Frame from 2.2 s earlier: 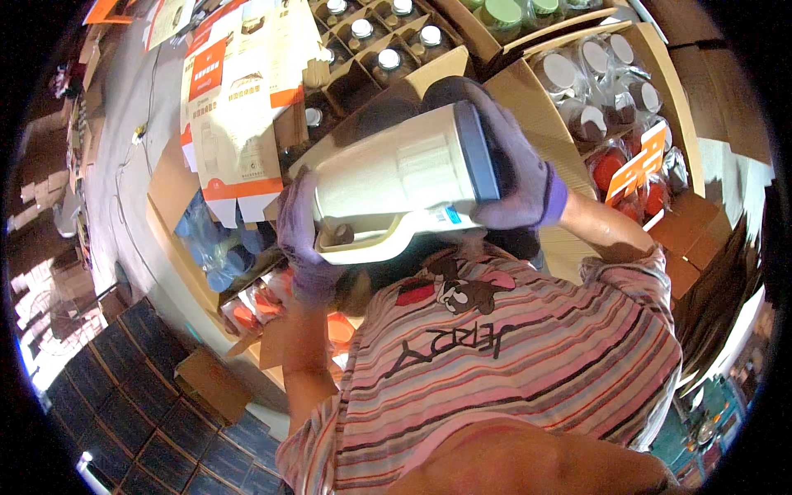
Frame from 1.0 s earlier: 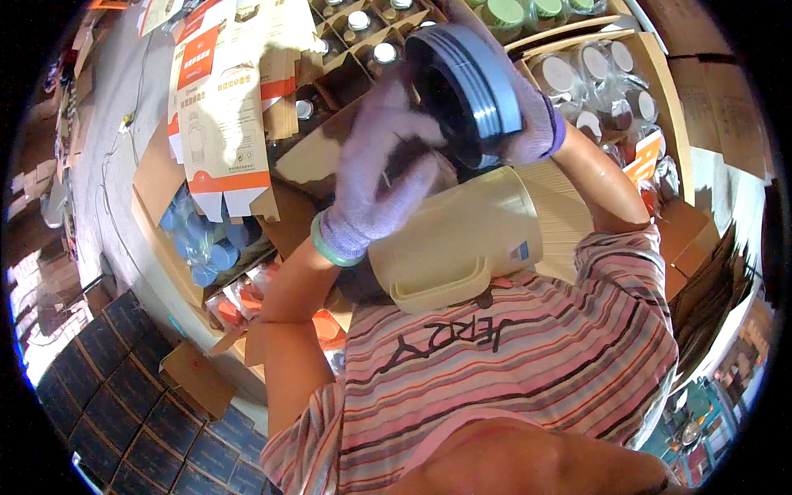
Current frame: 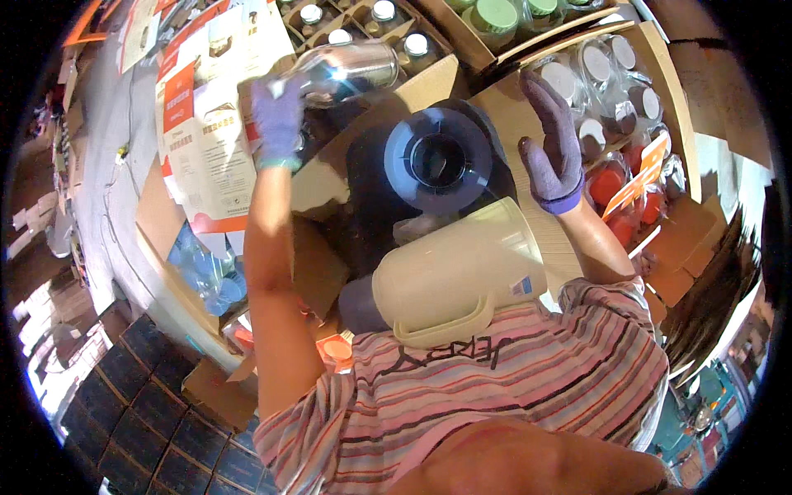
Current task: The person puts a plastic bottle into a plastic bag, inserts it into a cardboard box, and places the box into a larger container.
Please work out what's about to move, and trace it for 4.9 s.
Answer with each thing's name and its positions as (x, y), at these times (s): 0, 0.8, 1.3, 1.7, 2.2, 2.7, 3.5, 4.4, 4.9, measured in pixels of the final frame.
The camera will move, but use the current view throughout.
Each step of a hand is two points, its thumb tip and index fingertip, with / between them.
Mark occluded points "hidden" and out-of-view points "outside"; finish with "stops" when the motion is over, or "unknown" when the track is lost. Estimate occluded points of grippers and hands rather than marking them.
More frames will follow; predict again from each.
cream thermos jug with handle: (455, 272) (455, 272) (431, 276) (424, 265) (426, 273) (425, 277) (372, 248) (374, 247) (379, 243)
round blue thermos base: (438, 160) (438, 160) (438, 160) (438, 160) (438, 160) (438, 160) (409, 160) (430, 256) (436, 211)
silver glass thermos liner: (346, 72) (462, 185) (565, 207) (513, 251) hidden hidden (391, 230) hidden hidden
left hand: (305, 82)/(286, 76) (362, 279)/(326, 208) (369, 340)/(352, 283) (357, 307)/(344, 275) (358, 312)/(343, 276) (322, 300)/(336, 271) (298, 297)/(322, 275) (294, 287)/(326, 264) (291, 290)/(322, 268)
right hand: (524, 142)/(529, 88) (570, 213)/(574, 128) (625, 222)/(610, 190) (505, 287)/(511, 226) (499, 292)/(496, 234) (495, 304)/(483, 254) (454, 190)/(381, 125) (470, 279)/(385, 237) (476, 266)/(411, 188)

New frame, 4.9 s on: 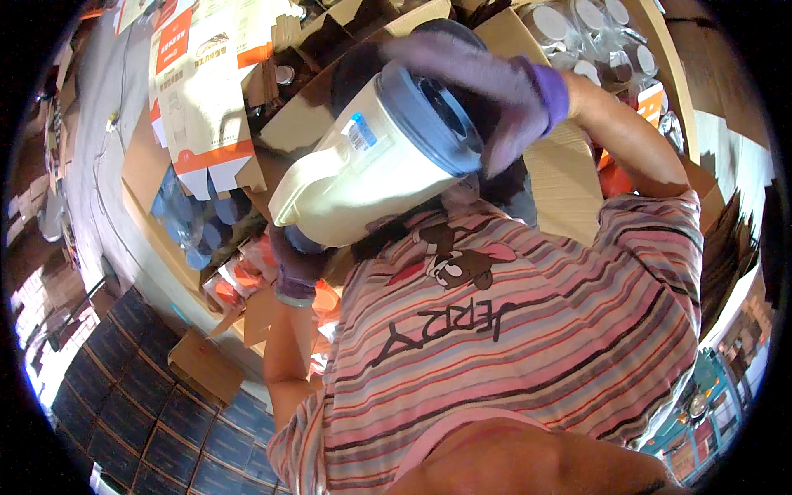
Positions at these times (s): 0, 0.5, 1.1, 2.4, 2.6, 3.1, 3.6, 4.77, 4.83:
cream thermos jug with handle: (369, 167) (377, 160) (379, 151) (346, 128) (355, 125) (338, 126) (328, 123) (345, 165) (346, 163)
round blue thermos base: (431, 118) (441, 110) (473, 109) (417, 75) (430, 89) (408, 82) (395, 76) (462, 108) (477, 105)
left hand: (270, 213)/(306, 195) (281, 220)/(302, 200) (249, 247)/(271, 213) (265, 206)/(240, 178) (270, 207)/(241, 176) (267, 201)/(234, 171) (283, 208)/(237, 169) (258, 213)/(257, 189) (252, 211)/(260, 185)
right hand: (476, 149)/(404, 48) (441, 71)/outside (425, 81)/(393, 59) outside (405, 5)/outside outside outside (470, 188)/(424, 43) (484, 183)/(448, 31)

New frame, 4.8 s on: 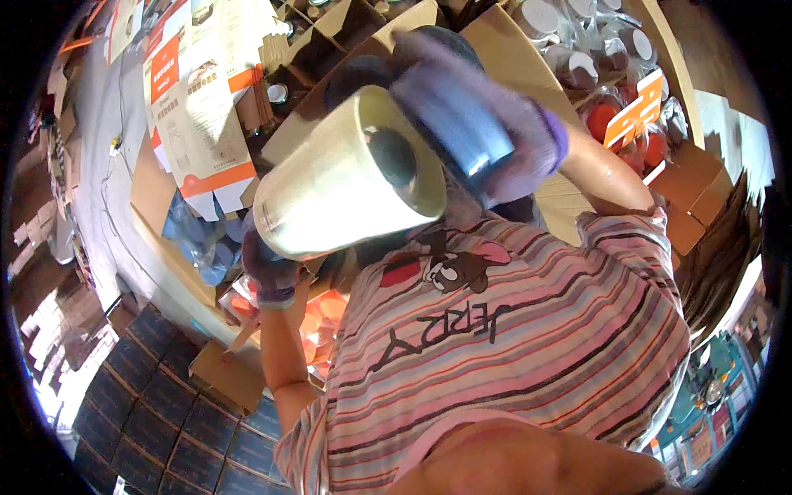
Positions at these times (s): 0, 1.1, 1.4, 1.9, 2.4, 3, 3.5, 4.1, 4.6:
cream thermos jug with handle: (344, 179) (330, 161) (328, 147) (353, 122) (358, 132) (374, 146) (365, 166) (364, 134) (319, 168)
round blue thermos base: (455, 124) (358, 129) (366, 82) (447, 59) (463, 91) (477, 112) (506, 125) (436, 102) (419, 156)
clear plastic bag: (441, 194) (441, 194) (441, 194) (441, 194) (441, 194) (400, 112) (360, 40) (405, 258) (405, 258)
left hand: (258, 236)/(263, 209) (257, 223)/(272, 199) (235, 226)/(252, 192) (257, 221)/(232, 185) (201, 217)/(230, 176) (225, 224)/(233, 196) (234, 216)/(226, 183) (258, 200)/(253, 171) (248, 186)/(262, 172)
right hand: (471, 201)/(415, 51) (397, 186)/(299, 63) (393, 131)/(330, 7) (402, 42)/outside (470, 155)/outside (487, 183)/(467, 23) (458, 116)/(462, 7) (480, 112)/(452, 21) (455, 163)/(422, 149)

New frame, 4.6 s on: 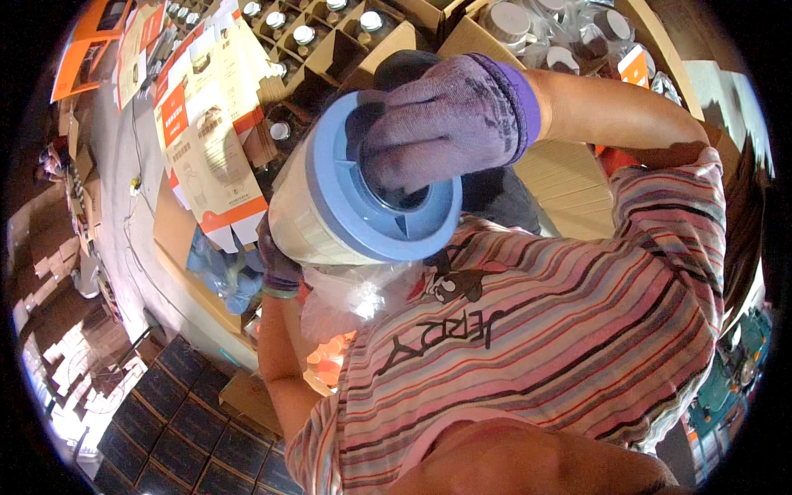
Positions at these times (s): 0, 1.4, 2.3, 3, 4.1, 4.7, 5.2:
cream thermos jug with handle: (324, 198) (345, 213) (335, 203) (399, 179) (397, 197) (397, 197) (361, 217)
round blue thermos base: (384, 177) (444, 142) (405, 147) (420, 92) (414, 109) (414, 109) (354, 131)
clear plastic bag: (359, 295) (346, 80) (385, 53) (360, 46) (418, 104) (410, 106) (348, 145)
left hand: (261, 220)/(273, 206) (255, 280)/(221, 254) (294, 277)/(268, 252) (395, 290)/(369, 263) (348, 146)/(345, 129) (349, 144)/(337, 117) (309, 210)/(298, 199)
right hand: (418, 178)/(384, 171) (436, 109)/(421, 98) (461, 39)/(468, 43) outside (482, 170)/(478, 152) (461, 181)/(463, 162) (417, 146)/(399, 124)

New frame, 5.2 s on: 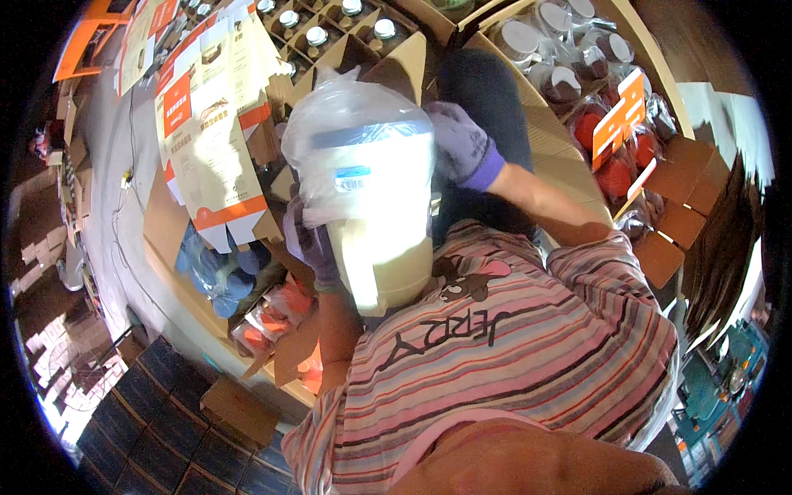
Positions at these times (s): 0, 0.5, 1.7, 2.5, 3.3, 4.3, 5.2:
cream thermos jug with handle: (375, 217) (436, 143) stops
clear plastic bag: (361, 146) (370, 176) (431, 139) stops
orange and cream product box: (208, 136) (208, 136) (197, 151) (243, 13) outside (284, 13) (316, 2)
left hand: (316, 209)/(304, 198) (315, 258)/(318, 243) (257, 209)/(231, 194) (109, 89)/(91, 81) (201, 11)/(143, 1) (267, 4)/(235, 2) (349, 37)/(324, 6)
right hand: (428, 152)/(413, 129) (438, 247)/(433, 234) (497, 50)/(486, 18) outside outside outside outside

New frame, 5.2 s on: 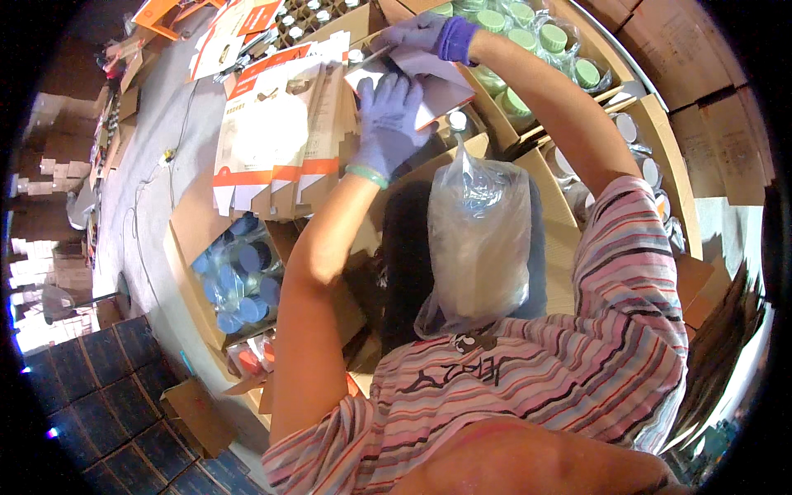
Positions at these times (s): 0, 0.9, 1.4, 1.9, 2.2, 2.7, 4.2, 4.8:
cream thermos jug with handle: (480, 245) (480, 245) (480, 245) (480, 245) (480, 245) (480, 245) (480, 245) (480, 143)
clear plastic bag: (478, 241) (478, 241) (478, 241) (478, 241) (478, 241) (478, 241) (478, 241) (514, 151)
orange and cream product box: (415, 87) (425, 97) (419, 93) (416, 27) (414, 58) (388, 104) (419, 115) (436, 128)
left hand: (431, 128)/(418, 91) (415, 123)/(391, 101) (406, 122)/(391, 98) (332, 111)/(318, 56) (359, 89)/(329, 60) (343, 73)/(317, 25) (407, 140)/(420, 101) (420, 148)/(439, 120)
right hand: (401, 54)/(377, 33) (428, 85)/(385, 54) (436, 50)/(429, 25) (552, 5)/outside (493, 45)/(476, 18) (479, 26)/(473, 14) (457, 99)/(452, 67) (523, 124)/(506, 88)

